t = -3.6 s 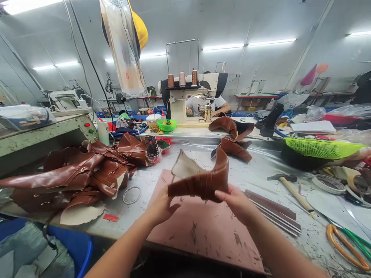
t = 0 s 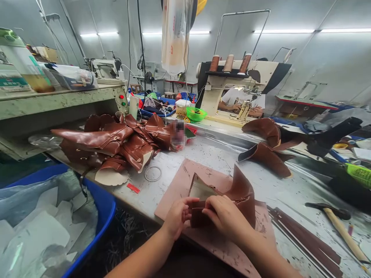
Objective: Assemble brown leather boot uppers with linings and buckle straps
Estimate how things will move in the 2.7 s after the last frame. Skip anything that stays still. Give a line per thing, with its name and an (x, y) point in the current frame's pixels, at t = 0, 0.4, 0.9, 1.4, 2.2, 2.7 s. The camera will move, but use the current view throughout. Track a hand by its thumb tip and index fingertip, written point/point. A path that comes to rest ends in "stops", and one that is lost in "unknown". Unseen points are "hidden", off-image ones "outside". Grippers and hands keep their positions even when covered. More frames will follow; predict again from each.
brown leather boot upper: (233, 201) (235, 202) (229, 202) (228, 204) (226, 207) (228, 208)
brown leather strap: (197, 205) (199, 206) (204, 209) (205, 212) (219, 209) (233, 208)
left hand: (188, 208)/(198, 201) (198, 213)/(200, 203) (200, 217)/(199, 208) (201, 222)/(205, 221) (215, 220)/(210, 218) (228, 218)/(223, 218)
right hand: (207, 208)/(210, 213) (207, 207)/(209, 212) (208, 209)/(218, 212) (216, 209)/(223, 215) (225, 210)/(222, 210) (237, 207)/(233, 200)

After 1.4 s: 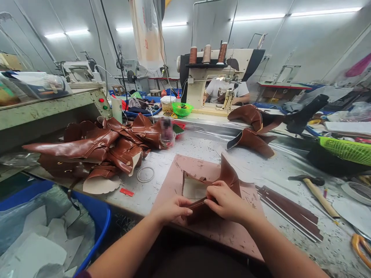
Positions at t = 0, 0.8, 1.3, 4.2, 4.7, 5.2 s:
brown leather boot upper: (217, 193) (216, 196) (218, 196) (211, 174) (211, 174) hidden
brown leather strap: (198, 204) (210, 199) (223, 195) hidden hidden hidden
black and brown boot lining: hidden hidden hidden (297, 241) (355, 218) (285, 208)
left hand: (194, 214)/(198, 213) (207, 210)/(203, 209) (219, 206)/(216, 206) (274, 219)/(271, 216) outside/(354, 198) (268, 189)/(262, 170)
right hand: (207, 199)/(214, 204) (216, 199)/(213, 200) (226, 194)/(223, 188) unknown

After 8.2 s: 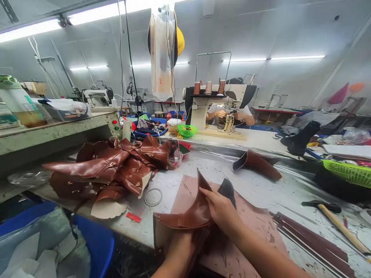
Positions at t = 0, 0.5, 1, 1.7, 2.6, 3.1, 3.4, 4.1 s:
brown leather boot upper: (187, 219) (195, 214) (188, 213) (250, 230) (271, 226) (265, 227) (273, 238) (275, 239)
black and brown boot lining: (217, 212) (195, 229) (187, 231) (246, 210) (264, 199) (258, 196) (265, 194) (259, 189)
left hand: (202, 237)/(203, 229) (179, 241)/(180, 236) (177, 246)/(178, 230) (233, 232)/(256, 242) (258, 213)/(259, 220) (263, 223)/(251, 214) (264, 214)/(263, 215) (261, 212)/(254, 214)
right hand: (208, 198)/(198, 188) (217, 198)/(207, 187) (196, 216)/(186, 205) (266, 251)/(270, 264) (283, 220)/(291, 229) (279, 216)/(287, 226) (286, 235)/(276, 223) (276, 220)/(266, 216)

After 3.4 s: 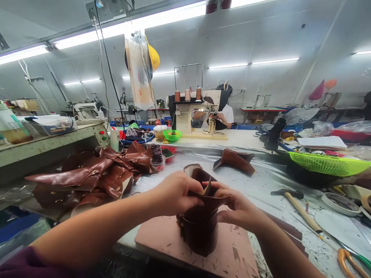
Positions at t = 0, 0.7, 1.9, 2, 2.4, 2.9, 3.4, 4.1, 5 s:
brown leather boot upper: (199, 221) (200, 221) (213, 238) (215, 244) (217, 244) (221, 247) (216, 251) (214, 247) (206, 248)
black and brown boot lining: (203, 187) (199, 184) (215, 199) (218, 201) (222, 208) (224, 209) (225, 216) (228, 210) (227, 202)
left hand: (199, 203)/(200, 204) (196, 201)/(192, 204) (217, 235)/(214, 220) (214, 233)/(218, 224) (206, 234)/(202, 223) (209, 228)/(216, 226) unknown
right hand: (209, 217)/(210, 210) (205, 206)/(204, 205) (246, 241)/(255, 248) (246, 245)/(256, 249) (254, 254)/(255, 258) (267, 254)/(251, 256) (257, 254)/(237, 245) (240, 238)/(235, 231) (239, 241)/(247, 231)

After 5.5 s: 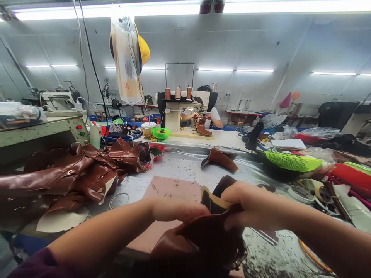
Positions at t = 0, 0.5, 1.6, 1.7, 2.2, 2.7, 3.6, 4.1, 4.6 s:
brown leather boot upper: (203, 246) (204, 254) (200, 238) (199, 235) (199, 224) (200, 232) (203, 241) (181, 228) (195, 188)
black and brown boot lining: (219, 198) (210, 209) (209, 194) (205, 194) (202, 187) (203, 192) (217, 206) (205, 184) (191, 195)
left hand: (206, 221)/(208, 238) (199, 260)/(186, 254) (202, 210)/(206, 211) (199, 206)/(197, 204) (195, 199)/(184, 197) (201, 198)/(185, 194) (181, 250)/(191, 252) (173, 200)/(170, 208) (183, 163)/(183, 163)
right hand: (227, 230)/(236, 226) (222, 247)/(244, 235) (213, 215)/(223, 208) (214, 211)/(221, 210) (210, 201)/(214, 206) (206, 203)/(211, 206) unknown

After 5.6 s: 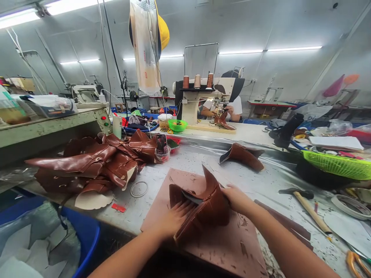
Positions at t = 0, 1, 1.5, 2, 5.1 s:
brown leather boot upper: (204, 208) (199, 205) (199, 206) (200, 211) (195, 210)
black and brown boot lining: (191, 199) (207, 191) (205, 192) (205, 195) (219, 193)
left hand: (190, 225)/(197, 210) (179, 213)/(186, 207) (178, 217)/(192, 214) (174, 236)/(188, 223) (176, 214)/(183, 212)
right hand: (229, 200)/(216, 196) (218, 216)/(210, 215) unknown

